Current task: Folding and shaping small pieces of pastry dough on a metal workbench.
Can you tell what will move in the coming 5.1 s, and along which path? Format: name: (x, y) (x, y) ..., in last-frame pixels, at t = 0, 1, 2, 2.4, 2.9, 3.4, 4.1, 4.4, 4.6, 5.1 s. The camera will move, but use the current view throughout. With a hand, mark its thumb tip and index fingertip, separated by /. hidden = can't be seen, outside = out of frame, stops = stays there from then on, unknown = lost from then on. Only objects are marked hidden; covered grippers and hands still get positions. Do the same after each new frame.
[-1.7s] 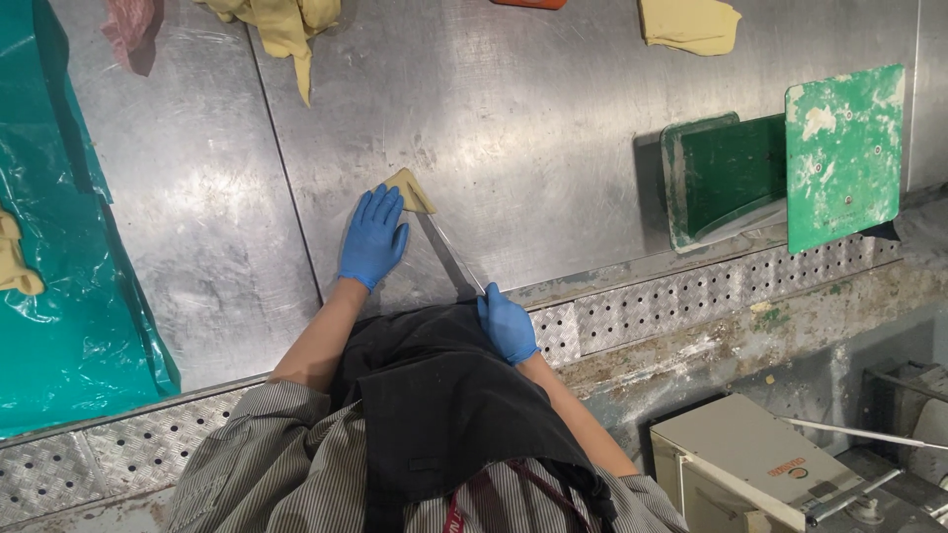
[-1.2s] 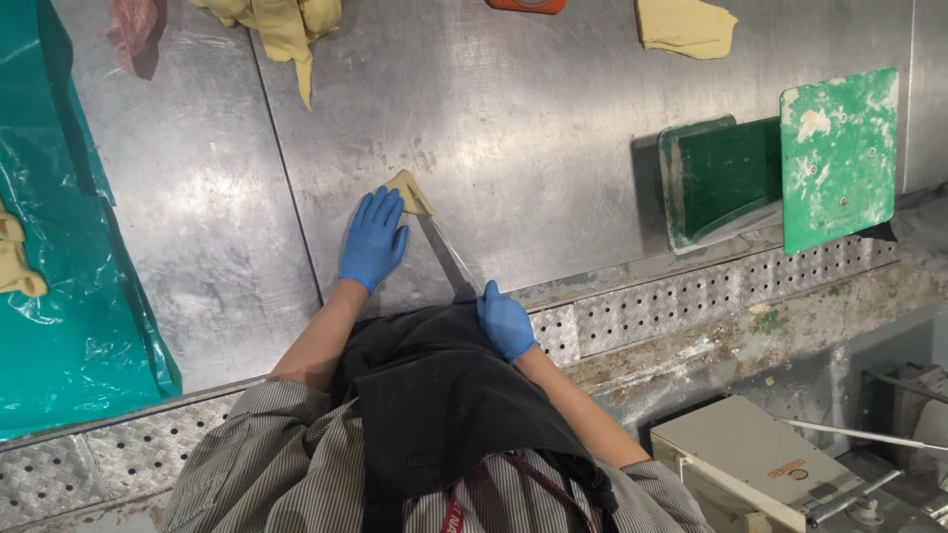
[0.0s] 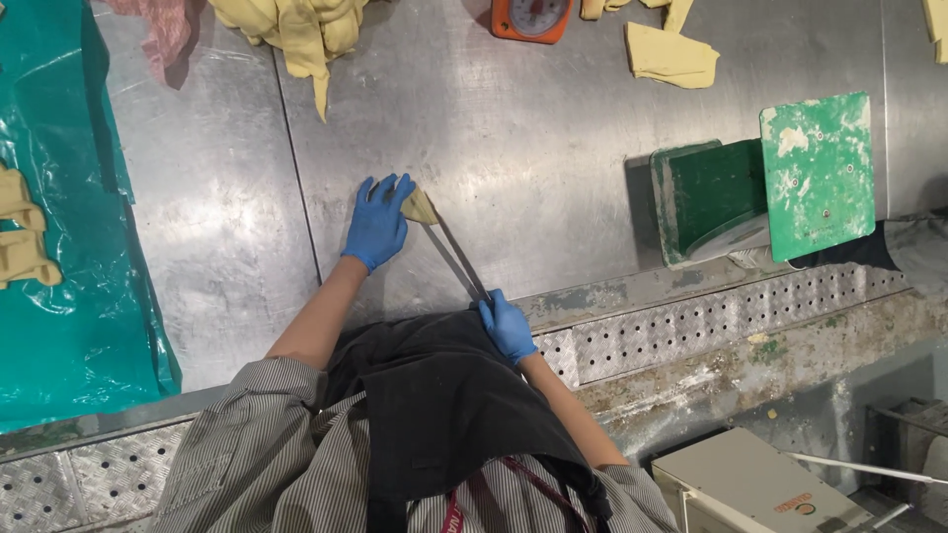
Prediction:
black-handled chef's knife: (467, 266) (471, 251) (461, 266) (460, 267) (459, 268) (460, 268) (457, 275) (505, 241) (532, 218) (536, 205)
left hand: (401, 216)/(407, 177) (403, 210)/(389, 190) (394, 224)/(384, 206) (395, 223)/(385, 205) (393, 222)/(384, 203) (393, 222)/(384, 205) (393, 225)/(387, 196) (398, 216)/(384, 193) (409, 214)/(395, 205) (426, 222)/(417, 215)
right hand: (480, 304)/(488, 295) (489, 294)/(496, 290) (484, 299)/(490, 291) (481, 299)/(488, 293) (483, 301)/(494, 297) (483, 300)/(495, 299) (475, 302)/(483, 291) (507, 272)/(520, 255) (531, 249)/(546, 232) (425, 237)/(428, 217)

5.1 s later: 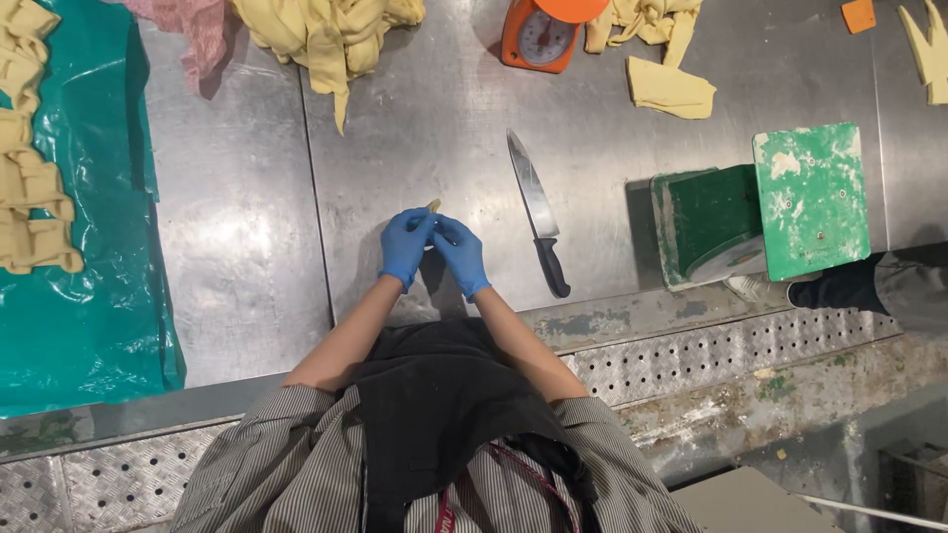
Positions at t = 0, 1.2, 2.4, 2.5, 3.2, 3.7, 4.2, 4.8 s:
small folded piece of pastry dough: (432, 212) (436, 227) (433, 230) (435, 234) (432, 228) (433, 227) (426, 233) (434, 240)
left hand: (435, 218)/(427, 212) (437, 234)/(429, 218) (424, 210)/(421, 205) (424, 215)/(423, 208) (416, 254)/(422, 241) (411, 252)/(426, 239) (427, 267)/(427, 253) (418, 242)/(418, 227)
right hand: (434, 234)/(437, 216) (441, 239)/(447, 211) (444, 209)/(447, 192) (445, 213)/(444, 204) (444, 257)/(432, 242) (435, 260)/(436, 248) (436, 218)/(436, 216) (428, 259)/(430, 217)

